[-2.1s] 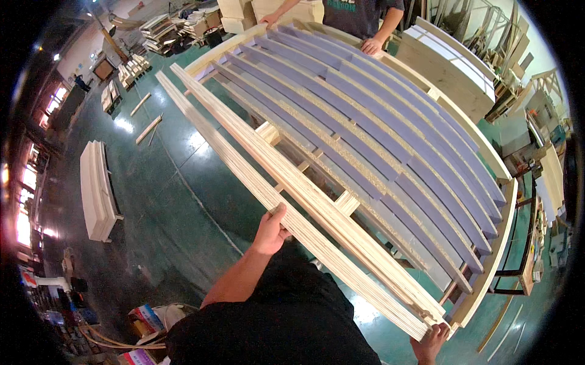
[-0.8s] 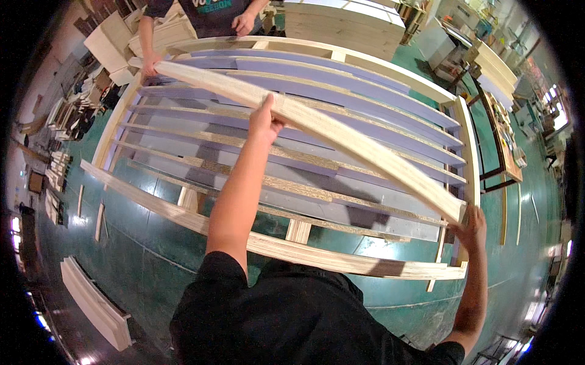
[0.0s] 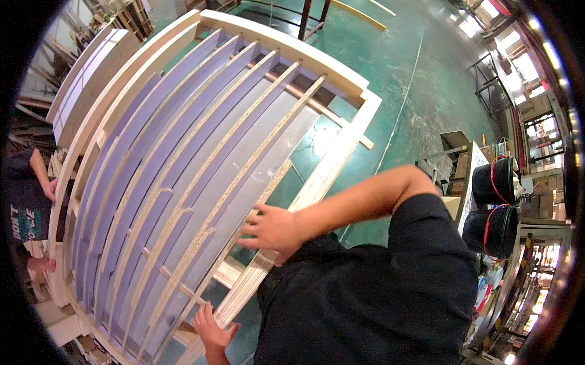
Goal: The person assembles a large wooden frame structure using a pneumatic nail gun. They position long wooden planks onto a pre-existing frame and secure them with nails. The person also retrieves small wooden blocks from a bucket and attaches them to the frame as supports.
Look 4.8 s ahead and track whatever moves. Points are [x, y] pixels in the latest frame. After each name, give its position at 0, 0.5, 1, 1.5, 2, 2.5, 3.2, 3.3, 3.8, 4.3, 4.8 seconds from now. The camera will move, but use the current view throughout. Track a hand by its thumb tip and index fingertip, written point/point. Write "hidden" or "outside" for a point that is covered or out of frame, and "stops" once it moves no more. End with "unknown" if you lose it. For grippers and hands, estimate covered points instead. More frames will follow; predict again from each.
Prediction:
long plywood plank: [272, 248] [277, 230] [279, 228] [235, 293] [229, 297] [279, 247] [270, 231] [263, 236] [215, 228] [182, 230] [175, 258]
left hand: [236, 325]/[209, 304] [229, 326]/[206, 308] [226, 331]/[209, 317] [238, 308]/[228, 300] [228, 319]/[219, 311] [229, 336]/[220, 331] [228, 336]/[214, 324] [229, 337]/[219, 330] [221, 324]/[206, 311] [203, 320]/[188, 301] [208, 323]/[195, 306]
right hand: [280, 258]/[240, 241] [301, 224]/[291, 213] [334, 170]/[325, 159] [359, 159]/[341, 142] [342, 173]/[326, 158] [327, 193]/[319, 183] [324, 183]/[311, 176] [318, 182]/[304, 177] [356, 268]/[364, 257] [427, 305]/[432, 306] [427, 297]/[434, 301]

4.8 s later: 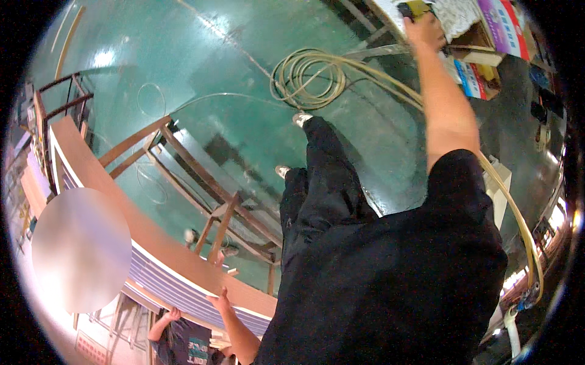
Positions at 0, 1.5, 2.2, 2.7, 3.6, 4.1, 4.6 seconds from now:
long plywood plank: [174, 276] [181, 259] [278, 319] stops
yellow pneumatic nail gun: [418, 13] [429, 28] [323, 280] [328, 293] [371, 303] [379, 305] [383, 300]
coiled air hose: [309, 79] [313, 72] [292, 115] [311, 137] [317, 141] [334, 146] [348, 147]
left hand: [225, 288]/[210, 285] [226, 275]/[214, 277] [325, 267]/[309, 258] [329, 296]/[319, 288] [325, 322]/[326, 322] stops
right hand: [408, 19]/[429, 14] [430, 37]/[444, 31] [342, 225]/[326, 222] [335, 256]/[327, 253] [381, 272]/[382, 268] [384, 280]/[384, 276] [386, 279]/[387, 274]

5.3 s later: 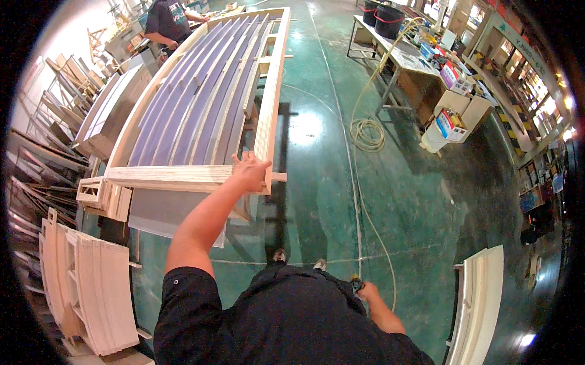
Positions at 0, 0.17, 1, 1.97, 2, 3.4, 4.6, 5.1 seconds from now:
yellow pneumatic nail gun: [357, 286] [355, 286] [358, 278] [356, 273] [357, 273] [317, 257] [296, 262] [270, 218]
coiled air hose: [367, 135] [359, 135] [357, 134] [356, 134] [356, 135] [340, 129] [277, 251] [229, 233]
left hand: [258, 191]/[265, 166] [256, 191]/[262, 168] [256, 191]/[265, 169] [256, 194]/[266, 167] [255, 193]/[264, 166] [255, 194]/[259, 170] [256, 192]/[265, 176] [235, 189]/[259, 163]
right hand: [355, 293]/[361, 288] [354, 294]/[359, 289] [356, 287]/[362, 282] [354, 283]/[360, 279] [354, 283]/[360, 279] [314, 263]/[319, 263] [288, 261]/[297, 261] [259, 217]/[267, 218]

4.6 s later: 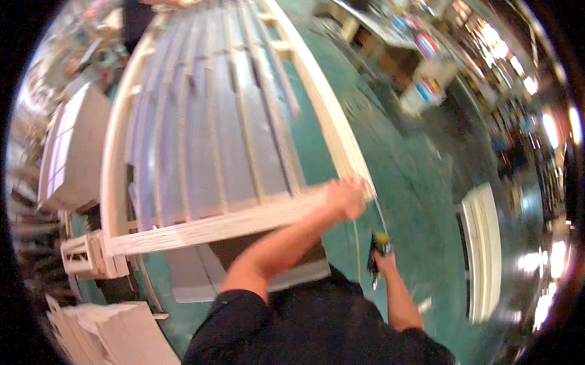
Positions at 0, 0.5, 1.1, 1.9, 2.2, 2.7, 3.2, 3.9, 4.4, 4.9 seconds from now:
yellow pneumatic nail gun: [379, 251] [396, 225] [376, 205] [378, 204] [377, 205] [378, 205] [375, 228] [340, 311] [291, 320] [235, 322]
coiled air hose: [356, 246] [354, 254] [362, 247] [362, 247] [361, 247] [362, 247] [349, 255] [339, 261] [300, 280] [261, 295]
left hand: [358, 201]/[358, 181] [339, 206]/[362, 171] [339, 212]/[362, 178] [340, 212]/[362, 178] [340, 212]/[362, 178] [340, 212]/[362, 177] [340, 210]/[362, 176] [228, 261]/[225, 256] [107, 233]/[106, 221] [118, 252]/[117, 233]
right hand: [374, 252]/[378, 249] [387, 228]/[387, 225] [369, 217]/[367, 207] [370, 218]/[367, 205] [369, 218]/[366, 204] [370, 218]/[367, 207] [365, 241]/[368, 230] [332, 314]/[337, 309] [294, 342]/[298, 341] [228, 325]/[232, 326]

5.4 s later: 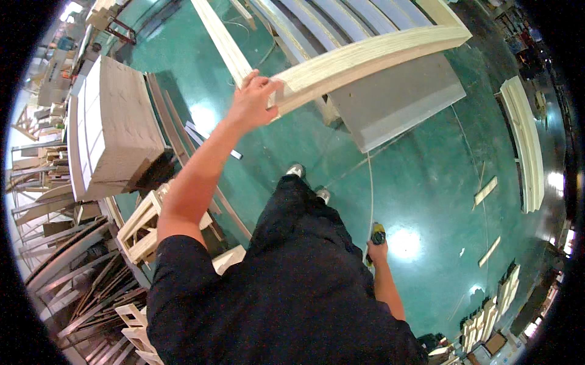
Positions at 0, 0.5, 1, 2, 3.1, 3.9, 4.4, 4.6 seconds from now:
yellow pneumatic nail gun: [378, 237] [379, 230] [378, 220] [323, 164] [296, 103] [291, 99] [299, 129] [327, 174]
coiled air hose: [370, 182] [375, 184] [372, 178] [317, 124] hidden hidden hidden [314, 129]
left hand: [274, 107]/[282, 83] [281, 107]/[288, 82] [246, 111]/[240, 105] [249, 95]/[279, 68] [256, 94]/[288, 80] [257, 92]/[287, 80] [259, 93]/[285, 77] [269, 86]/[291, 68]
right hand: [370, 241]/[376, 237] [371, 233]/[374, 233] [368, 224]/[373, 222] [306, 173]/[328, 163] [275, 116]/[300, 102] [274, 111]/[292, 100] [289, 144]/[307, 116] [317, 185]/[330, 166]

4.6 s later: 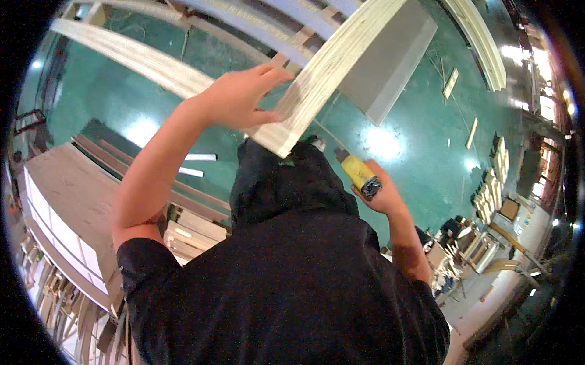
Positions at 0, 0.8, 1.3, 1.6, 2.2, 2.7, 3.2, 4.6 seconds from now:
yellow pneumatic nail gun: [359, 174] [418, 154] [454, 134] [455, 89] outside outside outside outside
coiled air hose: [323, 130] [369, 76] outside outside outside outside outside outside
left hand: [273, 119]/[288, 84] [359, 26]/[349, 23] [453, 10]/[451, 6] outside outside outside outside outside
right hand: [354, 188]/[358, 165] [417, 161]/[419, 150] [453, 138]/[455, 133] [452, 91]/[452, 91] [444, 0]/outside outside outside outside

